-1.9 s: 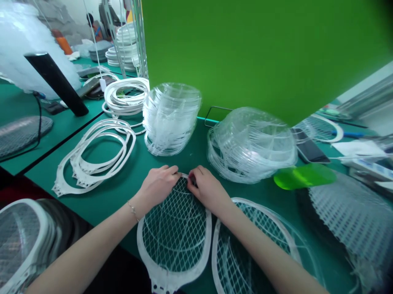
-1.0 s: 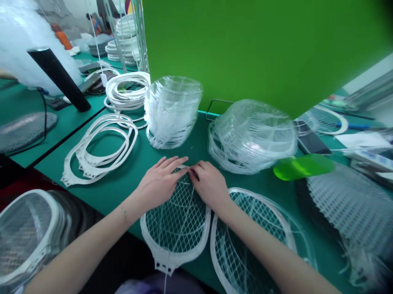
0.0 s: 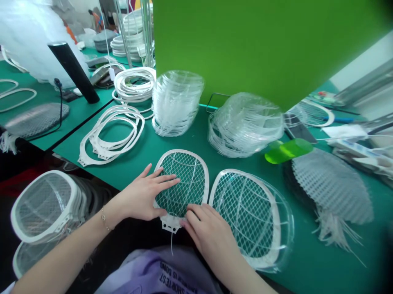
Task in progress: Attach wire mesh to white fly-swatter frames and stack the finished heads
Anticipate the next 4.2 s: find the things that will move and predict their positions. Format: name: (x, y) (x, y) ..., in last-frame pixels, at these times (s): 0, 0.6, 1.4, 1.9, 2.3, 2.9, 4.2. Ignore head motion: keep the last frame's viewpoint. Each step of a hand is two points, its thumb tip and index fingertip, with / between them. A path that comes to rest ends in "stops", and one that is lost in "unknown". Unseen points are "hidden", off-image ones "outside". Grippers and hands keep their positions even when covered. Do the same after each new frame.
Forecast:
clear ribbed plastic spacer: (255, 220) (255, 220) (250, 223) (234, 217) (236, 218) (235, 217) (241, 212)
left hand: (164, 212)/(182, 181) (161, 210)/(182, 176) (266, 199)/(263, 179) (255, 205)/(248, 181) (254, 206)/(248, 181) (255, 207)/(250, 182) (247, 248)/(253, 207)
right hand: (185, 215)/(186, 220) (182, 219)/(186, 221) (274, 177)/(266, 179) (256, 179)/(249, 177) (258, 178)/(251, 179) (259, 178)/(254, 182) (249, 266)/(252, 265)

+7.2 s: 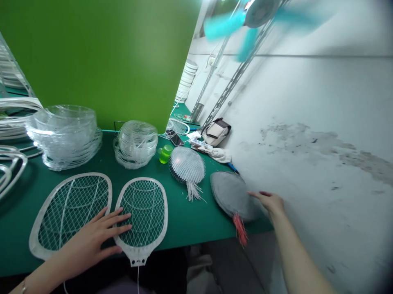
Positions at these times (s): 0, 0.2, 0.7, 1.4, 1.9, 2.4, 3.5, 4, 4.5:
fine wire mesh with red lead: (233, 195) (238, 194) (242, 195) (147, 209) (146, 210) (146, 210) (145, 206) stops
left hand: (121, 248)/(134, 226) (122, 249)/(135, 226) (122, 247)/(134, 226) (122, 245)/(114, 199) (122, 244)/(122, 210) (128, 253)/(136, 215) (140, 236)/(147, 212) (139, 236)/(147, 218) (142, 241)/(150, 213)
right hand: (249, 190)/(257, 192) (259, 185)/(260, 186) (262, 184)/(265, 184) (158, 193)/(162, 193) (156, 196)/(161, 196) (155, 196)/(161, 198) (159, 203)/(154, 199) (144, 275)/(136, 265) (143, 262)/(137, 258)

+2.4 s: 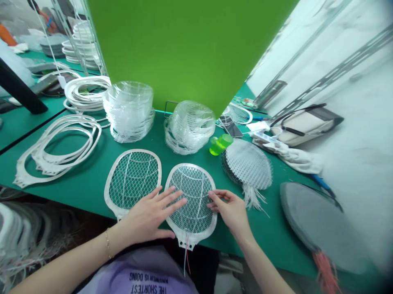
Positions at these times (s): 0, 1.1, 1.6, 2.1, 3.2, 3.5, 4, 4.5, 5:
left hand: (176, 237)/(185, 203) (190, 227)/(197, 204) (187, 225)/(195, 209) (190, 232)/(198, 205) (189, 232)/(199, 205) (188, 231)/(198, 205) (186, 233)/(198, 205) (187, 233)/(201, 208) (189, 231)/(205, 201)
right hand: (207, 190)/(211, 193) (208, 198)/(202, 191) (189, 264)/(183, 252) (190, 253)/(184, 246) (185, 254)/(178, 254) (193, 251)/(182, 251) (192, 256)/(184, 250) (192, 254)/(183, 248) (191, 277)/(188, 260)

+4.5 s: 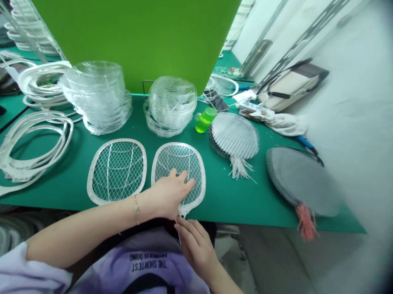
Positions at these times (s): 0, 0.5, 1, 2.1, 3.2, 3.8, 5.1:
left hand: (177, 212)/(189, 187) (178, 210)/(192, 180) (180, 212)/(192, 173) (178, 211)/(191, 174) (100, 210)/(132, 181) (106, 213)/(130, 193) (115, 208)/(131, 173)
right hand: (182, 231)/(173, 227) (183, 250)/(179, 236) (185, 229)/(179, 225) (180, 238)/(174, 226) (165, 265)/(160, 253) (123, 226)/(112, 222) (125, 224)/(117, 232)

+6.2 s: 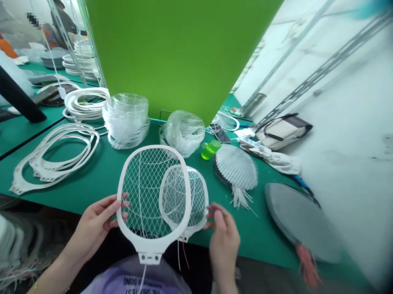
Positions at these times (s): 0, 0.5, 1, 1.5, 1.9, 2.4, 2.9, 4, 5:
white swatter frame with diamond mesh: (154, 196) (178, 198) (176, 196) (176, 195) (176, 194) (174, 198) (175, 197) (175, 194) (172, 197)
white swatter frame with diamond mesh: (184, 198) (184, 198) (176, 198) (175, 198) (176, 197) (174, 200) (174, 200) (175, 196) (172, 199)
fine wire mesh with red lead: (184, 198) (184, 198) (176, 196) (175, 196) (176, 195) (174, 198) (175, 198) (175, 195) (172, 198)
left hand: (124, 201)/(125, 194) (157, 190)/(156, 185) (156, 189)/(157, 185) (174, 204)/(178, 185) (174, 205)/(178, 185) (177, 189)/(182, 174) (186, 195)/(187, 166) (175, 196)/(184, 181) (170, 189)/(176, 173)
right hand: (205, 207)/(205, 204) (209, 191)/(203, 190) (200, 192)/(199, 188) (199, 191)/(201, 186) (174, 198)/(188, 180) (183, 175)/(190, 165) (178, 180)/(186, 166) (175, 195)/(190, 179) (139, 203)/(156, 180)

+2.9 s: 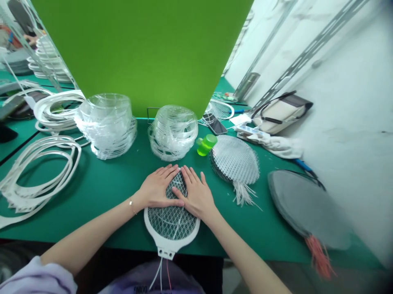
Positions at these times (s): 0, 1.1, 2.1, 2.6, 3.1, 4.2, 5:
white swatter frame with diamond mesh: (173, 207) (172, 205) (169, 209) (168, 207) (167, 211) (168, 212) (161, 260)
white swatter frame with diamond mesh: (173, 210) (172, 208) (169, 212) (168, 209) (168, 213) (169, 215) (162, 257)
fine wire mesh with red lead: (173, 208) (172, 206) (169, 210) (168, 207) (168, 211) (168, 213) (162, 260)
left hand: (184, 205)/(182, 169) (172, 207)/(180, 189) (167, 198)/(171, 179) (171, 202)/(171, 178) (169, 201)/(169, 178) (174, 207)/(170, 177) (120, 238)/(135, 227)
right hand: (174, 188)/(181, 169) (172, 206)/(186, 187) (133, 224)/(147, 196) (183, 197)/(198, 178) (175, 193)/(183, 178) (182, 190)/(193, 170) (209, 265)/(198, 249)

